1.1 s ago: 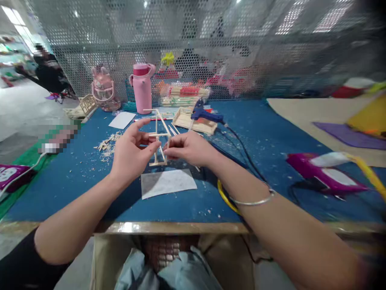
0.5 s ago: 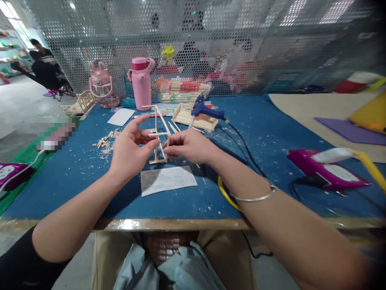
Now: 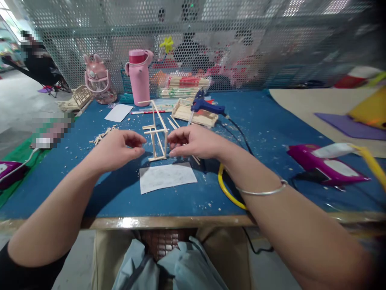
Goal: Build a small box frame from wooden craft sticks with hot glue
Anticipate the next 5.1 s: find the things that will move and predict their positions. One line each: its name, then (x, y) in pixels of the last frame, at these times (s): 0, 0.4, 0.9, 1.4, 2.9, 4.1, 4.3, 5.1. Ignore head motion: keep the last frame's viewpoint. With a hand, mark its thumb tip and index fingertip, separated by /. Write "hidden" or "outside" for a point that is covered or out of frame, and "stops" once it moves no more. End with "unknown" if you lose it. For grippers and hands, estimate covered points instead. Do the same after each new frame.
left hand: (147, 150)/(147, 145) (157, 156)/(157, 159) (158, 155)/(157, 159) (150, 150)/(153, 146) (150, 155)/(148, 156) (159, 147)/(157, 140) (152, 129)/(155, 137) (145, 129)/(142, 137)
right hand: (169, 157)/(165, 150) (165, 155)/(166, 156) (165, 154)/(166, 157) (179, 129)/(171, 123) (164, 130)/(158, 132) stops

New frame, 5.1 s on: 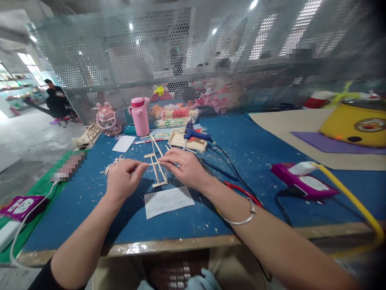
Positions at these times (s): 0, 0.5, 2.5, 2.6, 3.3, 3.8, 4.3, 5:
wooden stick frame: (156, 162) (158, 162) (157, 159) (161, 161) (170, 155) (159, 163) (150, 161) (150, 157)
left hand: (146, 162)/(144, 167) (148, 175)/(150, 177) (146, 170)/(150, 162) (140, 165)/(144, 159) (162, 176)/(164, 173) (113, 144)/(122, 150) (131, 152)/(133, 155) (143, 160)/(144, 162)
right hand: (161, 163)/(157, 163) (168, 167)/(158, 163) (171, 168)/(162, 164) (177, 158)/(167, 158) (183, 138)/(179, 137) (172, 149)/(168, 150) (163, 140)/(159, 141) (189, 180)/(191, 181)

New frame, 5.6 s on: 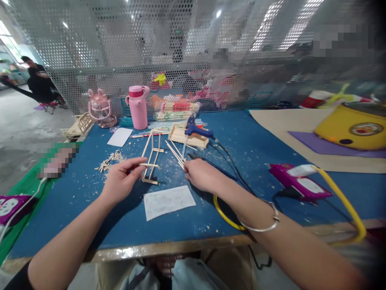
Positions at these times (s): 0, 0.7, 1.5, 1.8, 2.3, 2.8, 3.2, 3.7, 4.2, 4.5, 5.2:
wooden stick frame: (151, 158) (152, 158) (155, 156) (155, 156) (154, 156) (154, 156) (154, 156) (156, 157) (154, 155) (149, 152) (160, 159)
short wooden stick: (180, 164) (182, 169) (166, 166) (164, 168) (158, 171) (159, 171) (160, 171) (168, 165) (172, 162) (184, 150) (199, 142)
left hand: (145, 168)/(147, 161) (146, 169)/(149, 164) (150, 170)/(155, 163) (151, 169)/(155, 163) (153, 168)/(158, 161) (151, 170)/(159, 165) (152, 169)/(160, 164) (152, 169)/(159, 164) (153, 169)/(154, 161) (146, 160)/(148, 163) (165, 174)/(166, 166)
right hand: (190, 175)/(187, 177) (186, 176)/(188, 177) (161, 173)/(161, 173) (161, 176)/(158, 178) (160, 176)/(155, 182) (160, 177)/(157, 184) (162, 177)/(158, 183) (166, 173)/(166, 176) (168, 167)/(168, 169) (179, 153)/(178, 155) (192, 145)/(190, 147)

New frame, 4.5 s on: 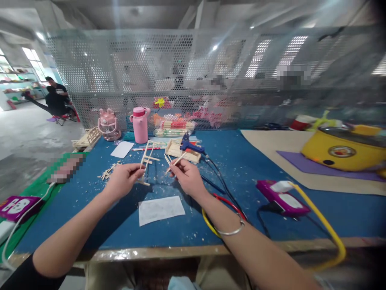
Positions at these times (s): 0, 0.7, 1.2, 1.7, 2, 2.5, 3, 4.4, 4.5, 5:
wooden stick frame: (147, 163) (156, 169) (155, 174) (153, 158) (155, 163) (158, 165) (157, 165) (150, 166) (154, 166) (156, 166)
short wooden stick: (176, 162) (188, 156) (183, 160) (182, 160) (169, 170) (169, 170) (168, 171) (166, 175) (170, 170) (146, 168)
left hand: (144, 169)/(145, 172) (159, 183)/(161, 176) (146, 192)/(153, 186) (151, 163)/(153, 167) (150, 170)/(154, 175) (153, 173)/(155, 178) (154, 173)/(156, 178) (142, 183)/(142, 187) (140, 179)/(142, 183) (141, 174)/(144, 175)
right hand: (171, 165)/(171, 166) (182, 158)/(181, 160) (176, 160)/(178, 163) (176, 160)/(175, 160) (162, 169)/(162, 174) (161, 171)/(160, 175) (161, 171)/(160, 176) (162, 177)/(162, 184) (166, 173)/(164, 178) (144, 173)/(142, 178)

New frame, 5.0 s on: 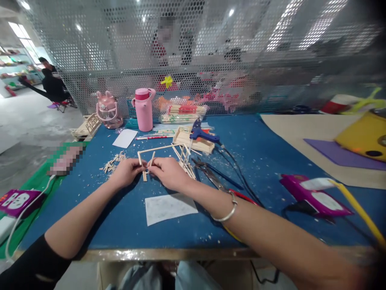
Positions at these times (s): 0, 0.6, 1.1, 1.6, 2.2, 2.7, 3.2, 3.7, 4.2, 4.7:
short wooden stick: (151, 161) (145, 164) (143, 167) (143, 167) (144, 166) (155, 168) (155, 166) (157, 180) (167, 174) (166, 178)
blue-handled pliers: (211, 169) (211, 169) (211, 169) (211, 169) (211, 169) (211, 169) (211, 169) (205, 170) (202, 150) (195, 160)
left hand: (146, 167)/(149, 168) (145, 165)/(146, 169) (129, 155)/(134, 151) (145, 155)/(142, 147) (144, 151)/(144, 149) (144, 180)/(142, 182) (159, 165)/(158, 178) (168, 184)/(162, 187) (180, 173)/(184, 172) (172, 183)/(173, 175)
right hand: (150, 167)/(147, 173) (145, 168)/(142, 171) (143, 169)/(143, 173) (146, 168)/(143, 173) (148, 165)/(143, 170) (153, 172)/(154, 173) (187, 182)/(187, 184) (221, 167)/(220, 170) (220, 158)/(223, 169) (216, 182)/(214, 195)

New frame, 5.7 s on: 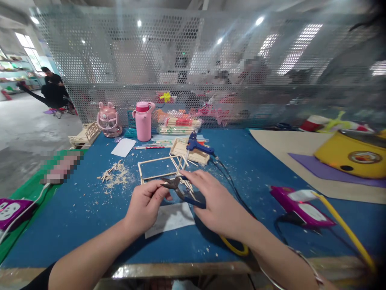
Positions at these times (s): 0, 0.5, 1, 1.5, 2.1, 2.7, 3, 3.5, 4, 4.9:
short wooden stick: (163, 185) (162, 188) (162, 191) (163, 194) (164, 191) (170, 194) (166, 187) (165, 186) (165, 185) (158, 189)
blue-handled pliers: (183, 191) (183, 193) (184, 195) (184, 197) (182, 194) (190, 202) (214, 197) (211, 176) stops
scissors with red and yellow handles: (227, 234) (227, 234) (227, 234) (227, 234) (227, 234) (227, 234) (227, 234) (227, 234) (226, 218) (196, 200)
left hand: (168, 185)/(172, 195) (167, 190)/(171, 201) (168, 192)/(172, 204) (167, 197)/(171, 210) (168, 191)/(169, 208) (175, 195)/(174, 211) (173, 187)/(175, 195) (172, 186)/(173, 190) (172, 184)/(174, 187) (165, 188)/(174, 192)
right hand: (199, 203)/(177, 173) (197, 205)/(176, 175) (197, 207)/(175, 175) (200, 205)/(178, 178) (199, 201)/(178, 179) (199, 218)/(179, 210) (218, 209)/(206, 197) (210, 172)/(216, 168) (251, 235)/(231, 208) (176, 223)/(182, 191)

